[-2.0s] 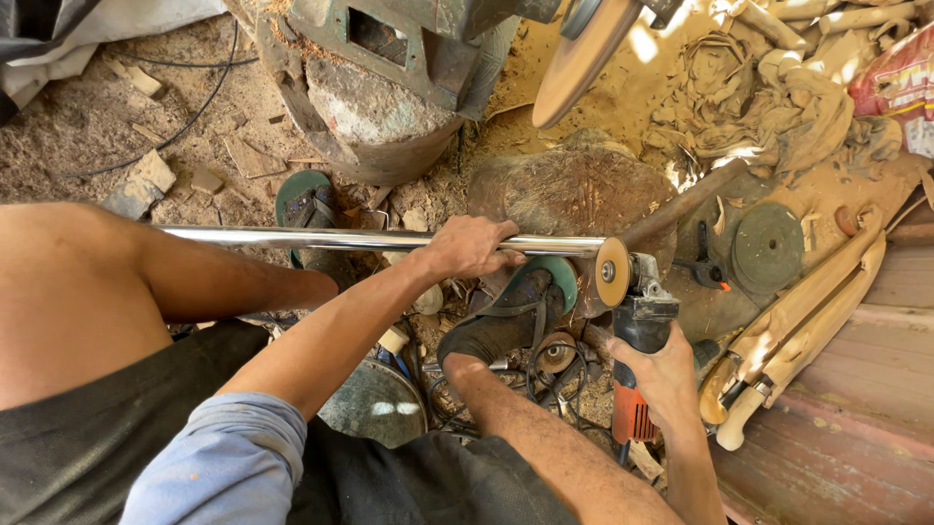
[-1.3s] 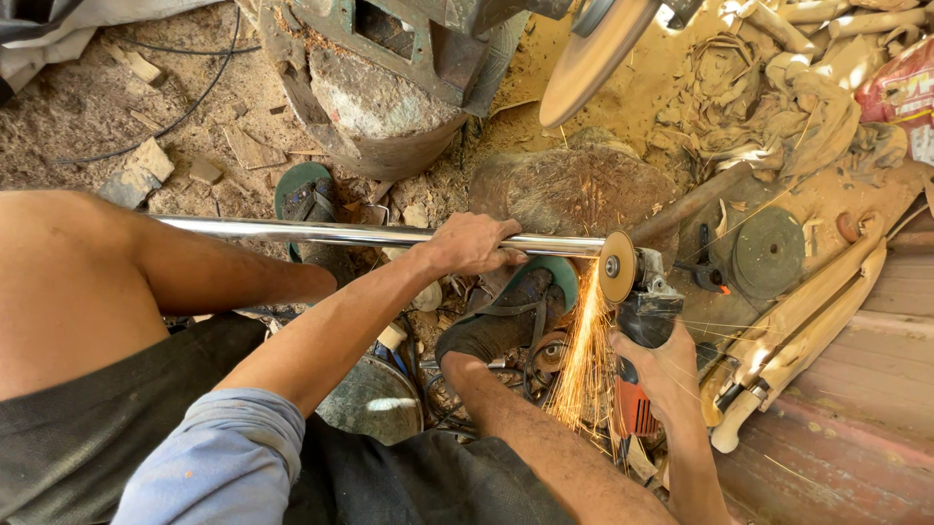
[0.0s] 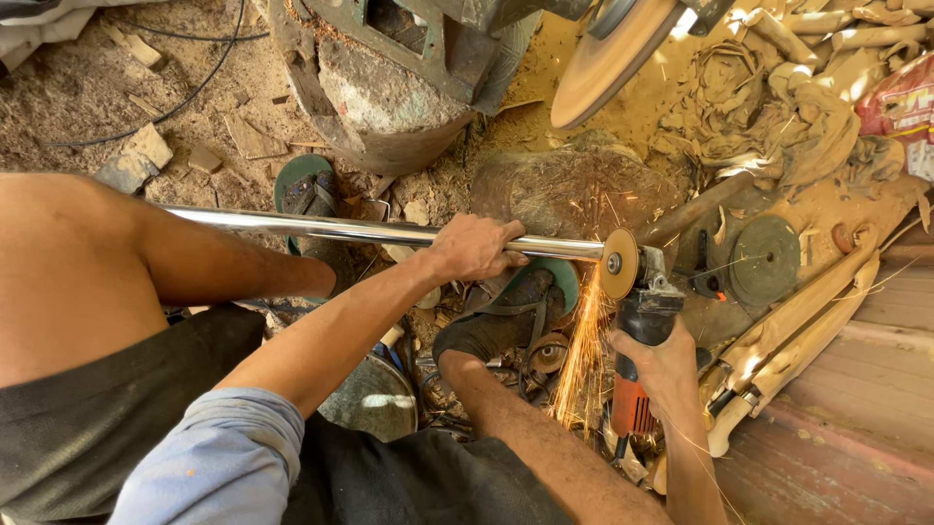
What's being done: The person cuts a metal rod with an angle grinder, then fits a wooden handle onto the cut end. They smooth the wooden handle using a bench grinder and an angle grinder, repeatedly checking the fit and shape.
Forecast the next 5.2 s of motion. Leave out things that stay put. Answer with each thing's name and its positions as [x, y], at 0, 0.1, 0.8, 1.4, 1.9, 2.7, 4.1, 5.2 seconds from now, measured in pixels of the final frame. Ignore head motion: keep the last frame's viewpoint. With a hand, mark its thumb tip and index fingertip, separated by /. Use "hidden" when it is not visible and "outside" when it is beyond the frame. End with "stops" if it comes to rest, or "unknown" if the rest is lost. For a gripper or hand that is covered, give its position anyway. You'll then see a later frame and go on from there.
long chrome metal pipe: [372, 232] [372, 233] [374, 234] [376, 233] [362, 232] [227, 169] [430, 238] [430, 238]
orange and black angle grinder: [645, 321] [644, 323] [646, 321] [652, 308] [656, 344] outside [700, 390] [670, 335]
pale curved wooden handle: [401, 254] [401, 254] [401, 254] [401, 254] [401, 254] [401, 254] [401, 254] [404, 281]
left hand: [526, 262]/[510, 242] [527, 262]/[511, 244] [525, 263]/[512, 239] [526, 261]/[515, 237] [518, 258]/[503, 243] [302, 165]/[287, 146] [611, 210]/[624, 174] [448, 268]/[403, 259]
right hand: [612, 338]/[629, 323] [612, 339]/[627, 323] [615, 338]/[634, 316] [617, 324]/[634, 305] [631, 355]/[639, 349] outside/[695, 515] [705, 382]/[688, 376] [664, 329]/[675, 331]

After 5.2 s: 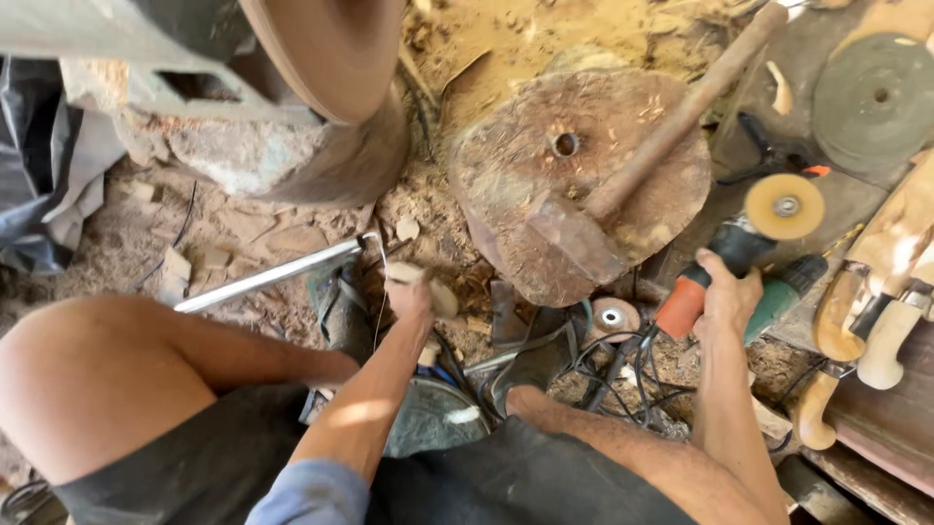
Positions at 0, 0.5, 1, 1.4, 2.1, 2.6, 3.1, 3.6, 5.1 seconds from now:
orange and black angle grinder: [722, 260] [759, 267] [774, 271] [756, 282] [797, 334] [783, 359] [739, 358] [738, 360] [728, 338]
pale curved wooden handle: [422, 284] [441, 291] [642, 326] [646, 326] [519, 159] [537, 196] stops
small chrome metal ring: [565, 144] [565, 144] [565, 144] [565, 144] [565, 144] [694, 175] [731, 255] [622, 87] [686, 188]
left hand: [434, 264]/[392, 268] [454, 285]/[429, 262] [675, 381]/[681, 314] [692, 358]/[688, 317] [569, 152]/[571, 106] [689, 160]/[707, 133] [701, 220]/[692, 207] [561, 85]/[572, 62] [662, 208]/[679, 180]
right hand: [708, 255]/[731, 252] [734, 255]/[770, 253] [748, 258]/[755, 260] [723, 271]/[735, 267] [785, 335]/[767, 310] [739, 331]/[796, 306] [688, 339]/[744, 313] [700, 359]/[733, 344] [679, 331]/[731, 315]

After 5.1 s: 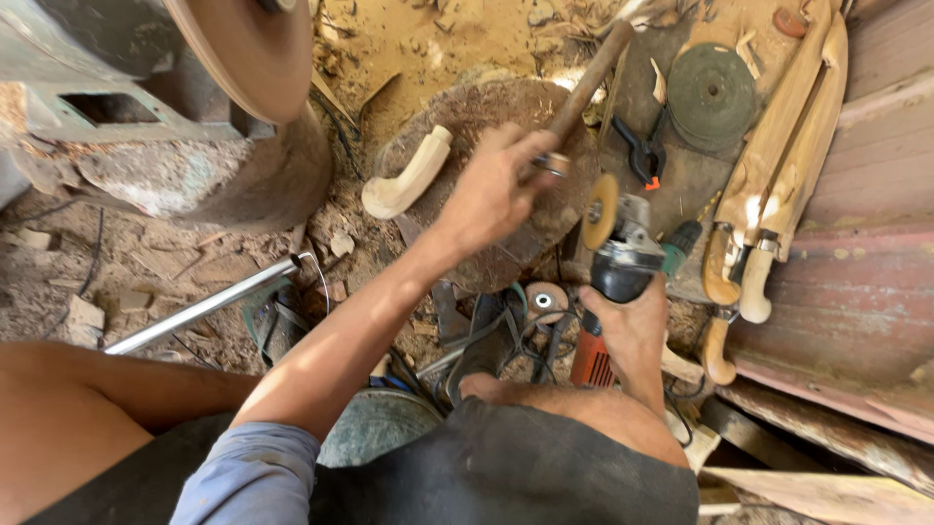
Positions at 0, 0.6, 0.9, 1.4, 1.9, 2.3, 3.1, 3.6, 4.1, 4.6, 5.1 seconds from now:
orange and black angle grinder: [616, 284] [658, 258] [658, 242] [633, 235] [626, 224] [624, 218] [309, 353] stops
pale curved wooden handle: [412, 176] [412, 176] [412, 176] [412, 176] [407, 160] [419, 178] [274, 330] [258, 289] [198, 334] [388, 221] [344, 283]
small chrome metal ring: [553, 165] [481, 151] [481, 151] [481, 151] [481, 151] [481, 151] [433, 168] [414, 159] [316, 277] [407, 200] [354, 207]
left hand: [544, 188]/[552, 163] [614, 345]/[629, 321] [645, 342]/[662, 312] outside/[591, 518] [433, 191]/[429, 169] [430, 222]/[412, 176] [300, 338]/[328, 289] [300, 298]/[312, 265] [268, 347]/[275, 288] [410, 221]/[401, 192] [364, 258]/[383, 242]
right hand: [583, 294]/[621, 271] [653, 262]/[645, 255] [662, 251]/[646, 247] [641, 233]/[636, 232] [628, 231]/[643, 235] [625, 235]/[649, 250] [465, 191]/[460, 150] [426, 173]/[423, 140] [365, 300]/[351, 245] [427, 203]/[448, 159] [470, 242]/[483, 221]

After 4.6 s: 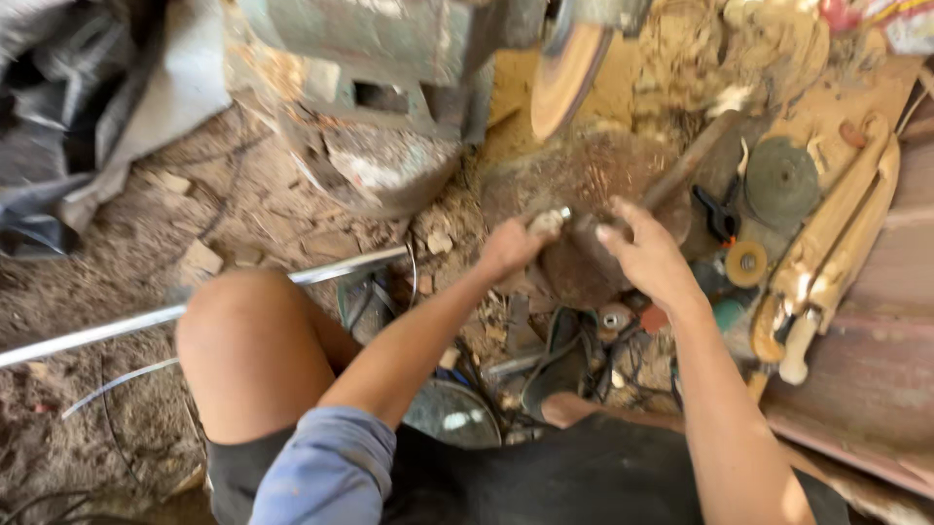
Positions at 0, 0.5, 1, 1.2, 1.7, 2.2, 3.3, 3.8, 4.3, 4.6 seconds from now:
pale curved wooden handle: [537, 230] [558, 269] [574, 332] [556, 355] [557, 360] [687, 265] [663, 274] [577, 311] [517, 346] [518, 343]
small chrome metal ring: [562, 216] [588, 210] [576, 260] [551, 280] [534, 288] [644, 224] [604, 245] [542, 241] [501, 272] [489, 237]
left hand: [554, 234]/[539, 209] [570, 252]/[568, 244] [509, 250]/[532, 240] [500, 246]/[557, 262] [529, 280]/[553, 274] [481, 257]/[488, 256] [503, 267]/[506, 270] [480, 250]/[515, 251] [467, 253]/[509, 270] [469, 242]/[491, 244]
right hand: [602, 220]/[618, 190] [652, 255]/[642, 242] [546, 369]/[555, 333] [550, 393]/[543, 349] [542, 381]/[536, 365] [678, 274]/[699, 249] [691, 269]/[681, 255] [590, 352]/[613, 291] [519, 382]/[568, 333] [520, 378]/[564, 336]

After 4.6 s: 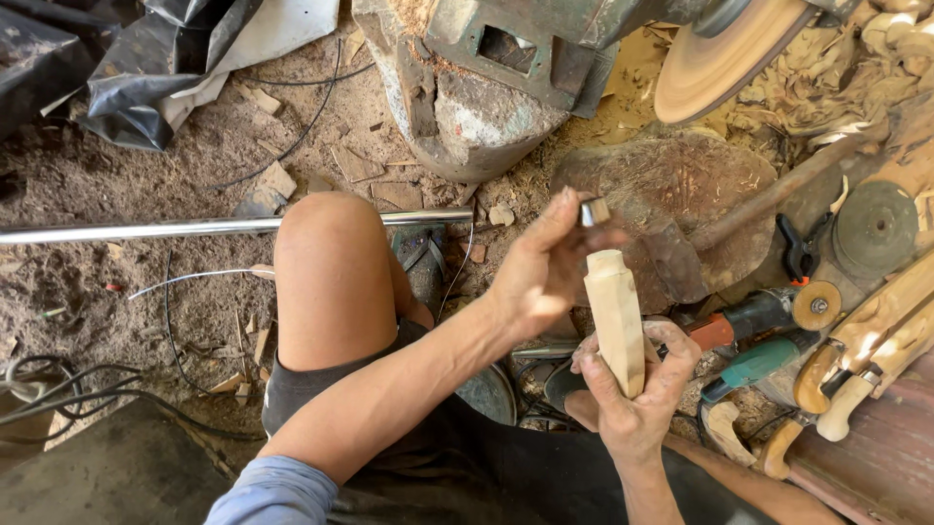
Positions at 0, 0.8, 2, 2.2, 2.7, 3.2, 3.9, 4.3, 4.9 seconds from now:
pale curved wooden handle: [617, 321] [683, 315] [715, 285] [694, 264] [664, 235] [650, 203] [651, 191] [649, 192] [644, 208]
small chrome metal ring: [594, 213] [663, 240] [618, 232] [618, 232] [618, 232] hidden hidden hidden hidden
left hand: [570, 214]/[589, 222] [644, 231]/[664, 225] [462, 165]/[459, 176] [466, 142]/[445, 121] [510, 211]/[517, 195] [653, 250]/[630, 206] [652, 225]/[627, 180] [663, 221]/[632, 181] [661, 216]/[637, 178]
right hand: [590, 361]/[647, 330] [663, 347]/[704, 317] [709, 289]/[707, 258] [729, 242]/[693, 226] [681, 242]/[680, 211] [673, 217]/[663, 180] [681, 190]/[682, 150] [669, 192]/[678, 149] [666, 189]/[678, 145]

